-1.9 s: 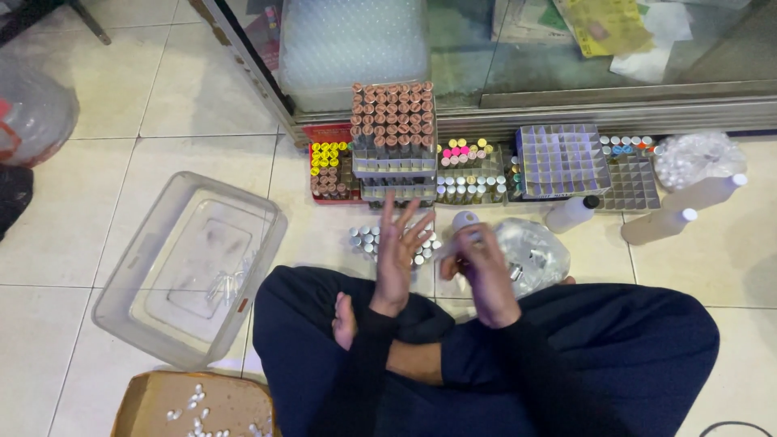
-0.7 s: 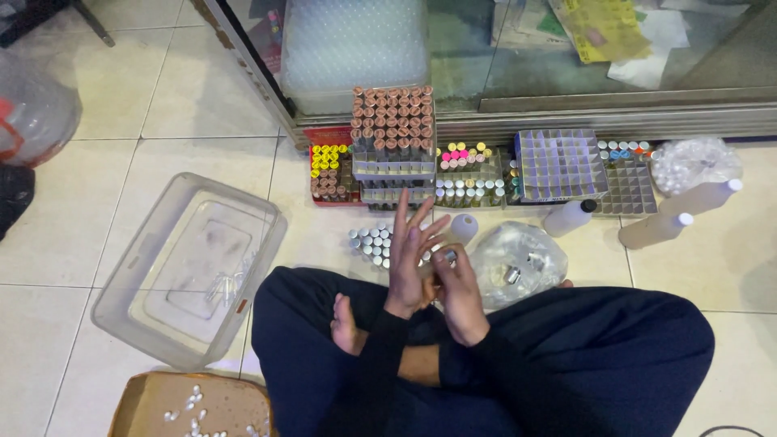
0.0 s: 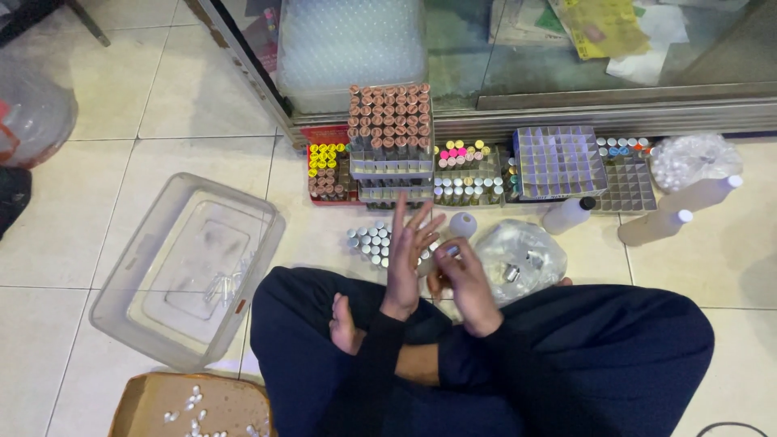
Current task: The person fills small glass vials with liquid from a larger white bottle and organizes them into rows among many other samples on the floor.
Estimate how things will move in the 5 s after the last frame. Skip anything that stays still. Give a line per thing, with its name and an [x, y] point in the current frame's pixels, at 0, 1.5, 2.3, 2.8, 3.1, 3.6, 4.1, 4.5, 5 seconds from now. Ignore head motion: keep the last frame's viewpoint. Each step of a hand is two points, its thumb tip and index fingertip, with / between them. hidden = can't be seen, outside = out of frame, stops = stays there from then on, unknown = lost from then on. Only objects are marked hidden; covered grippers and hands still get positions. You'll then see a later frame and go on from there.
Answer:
glass vial with silver cap: [438, 259] [480, 248] [443, 260] [510, 233] [501, 230] [437, 260] [489, 228] [448, 258] [464, 249]
left hand: [404, 225]/[391, 193] [379, 218]/[381, 182] [394, 226]/[400, 192] [388, 224]/[394, 191] [378, 225]/[386, 191] [403, 227]/[404, 191] [376, 228]/[374, 196] [402, 227]/[392, 189] [388, 226]/[380, 191]
right hand: [444, 247]/[441, 250] [465, 242]/[457, 247] [463, 238]/[457, 245] [507, 228]/[499, 235] [517, 228]/[502, 228] [446, 243]/[440, 249] [504, 231]/[486, 229] [466, 241]/[457, 245] [482, 229]/[469, 238]

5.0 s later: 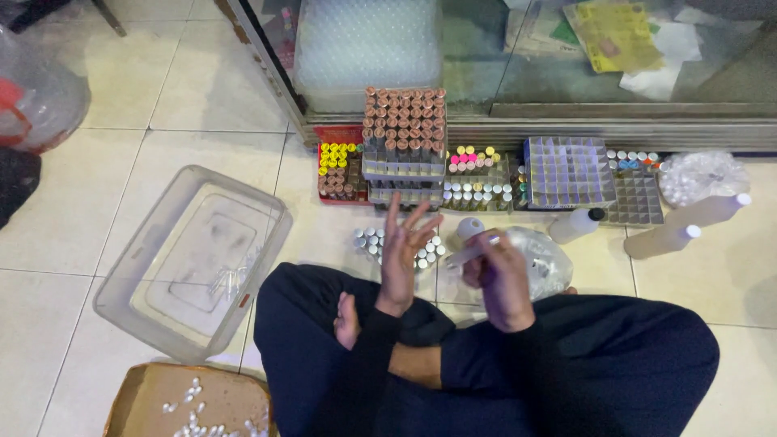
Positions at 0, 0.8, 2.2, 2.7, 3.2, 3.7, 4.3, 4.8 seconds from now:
glass vial with silver cap: [471, 251] [494, 248] [460, 262] [528, 239] [465, 255] [509, 249] [518, 236] [469, 255]
left hand: [398, 224]/[391, 190] [404, 221]/[403, 185] [416, 222]/[418, 185] [392, 218]/[391, 184] [424, 222]/[421, 188] [410, 219]/[412, 184] [400, 224]/[398, 187] [422, 221]/[417, 185]
right hand: [490, 232]/[477, 241] [491, 242]/[477, 249] [462, 248]/[463, 247] [508, 235]/[525, 233] [462, 244]/[477, 237] [481, 245]/[488, 242] [495, 239]/[512, 236] [466, 243]/[481, 236]

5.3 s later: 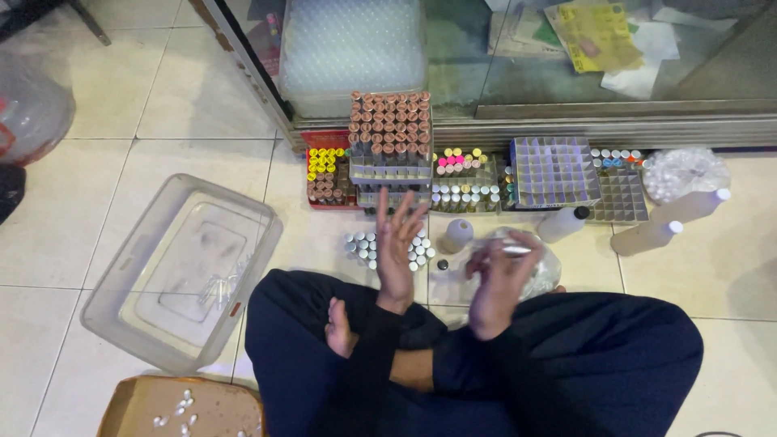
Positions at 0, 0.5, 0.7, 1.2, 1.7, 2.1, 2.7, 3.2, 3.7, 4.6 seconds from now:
glass vial with silver cap: [501, 248] [469, 247] [441, 262] [497, 237] [443, 268] [477, 245] [460, 259] [470, 254] [484, 243] [463, 258]
left hand: [394, 223]/[391, 188] [395, 229]/[395, 195] [410, 230]/[407, 193] [390, 230]/[380, 195] [409, 231]/[399, 192] [392, 228]/[386, 192] [408, 229]/[404, 194] [404, 225]/[401, 188] [391, 226]/[392, 191] [400, 232]/[404, 197]
right hand: [471, 242]/[481, 231] [455, 243]/[472, 231] [451, 257]/[467, 246] [481, 239]/[503, 231] [430, 266]/[448, 249] [472, 240]/[482, 228] [451, 252]/[468, 234] [448, 258]/[468, 234] [472, 242]/[485, 226] [454, 248]/[469, 239]

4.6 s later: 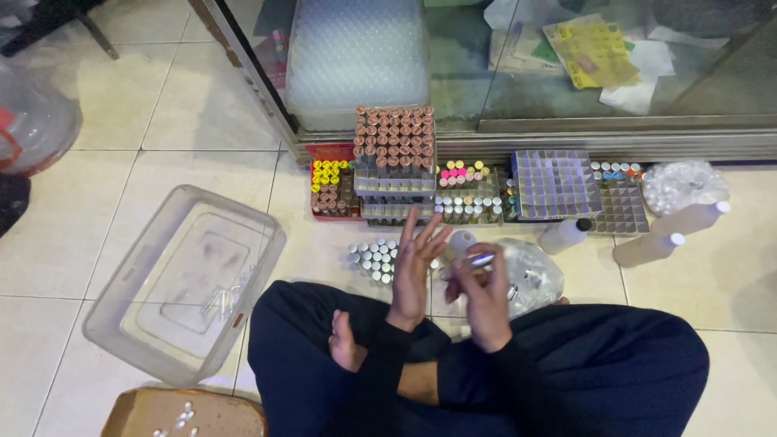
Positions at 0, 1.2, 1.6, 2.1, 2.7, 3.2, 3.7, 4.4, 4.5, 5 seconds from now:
glass vial with silver cap: [469, 265] [446, 276] [435, 280] [384, 224] [357, 232] hidden hidden hidden hidden hidden
left hand: [407, 239]/[410, 204] [407, 243]/[422, 209] [392, 250]/[407, 217] [300, 229]/[321, 242] [344, 258]/[350, 230] [350, 265]/[360, 234] [355, 266]/[364, 236] [358, 266]/[368, 240] [358, 266]/[368, 239] [342, 262]/[341, 234]
right hand: [460, 255]/[475, 246] [437, 272]/[454, 256] [434, 270]/[435, 268] [389, 232]/[389, 215] [367, 238]/[353, 224] [382, 242]/[373, 238] [374, 239]/[367, 238] [378, 236]/[370, 235] [380, 237]/[370, 235] [370, 249]/[357, 237]

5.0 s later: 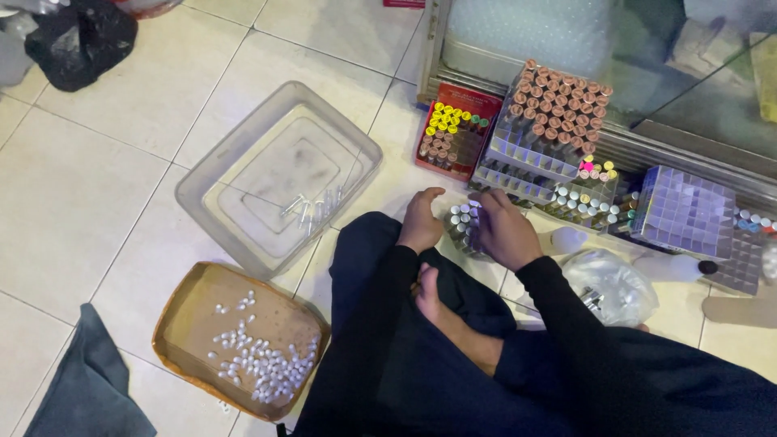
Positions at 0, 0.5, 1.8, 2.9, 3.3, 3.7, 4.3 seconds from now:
open clear glass vial: hidden [313, 199] [277, 197] [530, 255] [546, 242] [610, 240] [639, 234]
uncapped white plastic bottle: [563, 240] [563, 240] [563, 240] [570, 239] [630, 219] [688, 210] [697, 208]
left hand: [437, 218]/[443, 189] [320, 207]/[322, 184] [280, 194]/[283, 187] [542, 257]/[547, 254] [561, 245]/[566, 238] [628, 249]/[625, 233] [656, 245]/[655, 226]
right hand: [480, 216]/[469, 199] [414, 254]/[407, 247] [429, 266]/[424, 256] [563, 249]/[571, 223] [621, 228]/[634, 201] [658, 227]/[701, 176] [667, 231]/[701, 173]

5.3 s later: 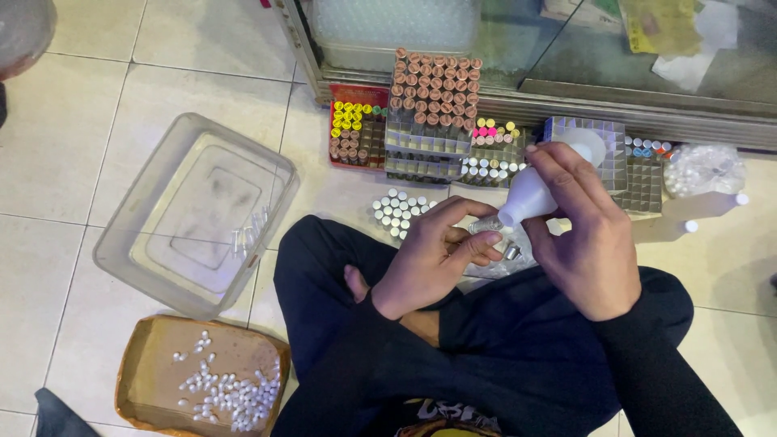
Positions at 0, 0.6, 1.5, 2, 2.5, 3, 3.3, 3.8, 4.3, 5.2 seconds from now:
open clear glass vial: [484, 227] [484, 227] [486, 226] [488, 227] [490, 227] [493, 223] [473, 220] [444, 222] [435, 236] [414, 259]
uncapped white plastic bottle: [550, 180] [554, 180] [559, 180] [562, 179] [564, 180] [539, 196] [529, 187] [496, 198] [483, 203] [471, 218]
left hand: [500, 241]/[498, 221] [499, 239]/[498, 221] [500, 239]/[498, 221] [503, 239]/[501, 222] [504, 239]/[502, 221] [503, 237]/[503, 219] [478, 228]/[492, 215] [450, 228]/[459, 212] [440, 241]/[447, 226] [417, 267]/[416, 245]
right hand: [539, 214]/[527, 151] [543, 213]/[528, 153] [549, 214]/[532, 152] [549, 216]/[535, 152] [554, 214]/[536, 151] [520, 224]/[525, 164] [511, 203]/[524, 163] [483, 202]/[495, 183] [475, 208]/[486, 186] [415, 276]/[414, 241]

